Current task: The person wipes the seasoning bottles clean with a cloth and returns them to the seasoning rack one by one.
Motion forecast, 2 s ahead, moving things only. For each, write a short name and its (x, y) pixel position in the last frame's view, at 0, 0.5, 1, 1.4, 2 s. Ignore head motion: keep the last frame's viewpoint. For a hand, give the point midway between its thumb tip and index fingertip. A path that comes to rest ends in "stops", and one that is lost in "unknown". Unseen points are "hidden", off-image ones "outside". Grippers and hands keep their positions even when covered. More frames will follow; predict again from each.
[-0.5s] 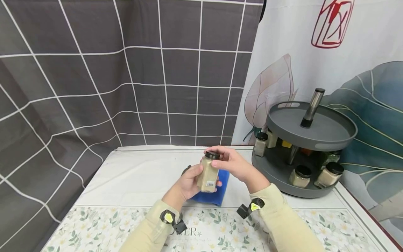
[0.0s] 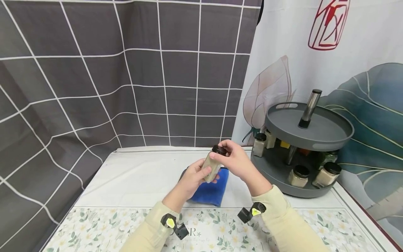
glass seasoning jar with black lid: (213, 165) (218, 162) (265, 154) (267, 159) (269, 161)
left hand: (217, 165) (217, 165) (189, 155) (186, 155) (185, 155)
right hand: (216, 153) (224, 151) (269, 150) (270, 155) (272, 158)

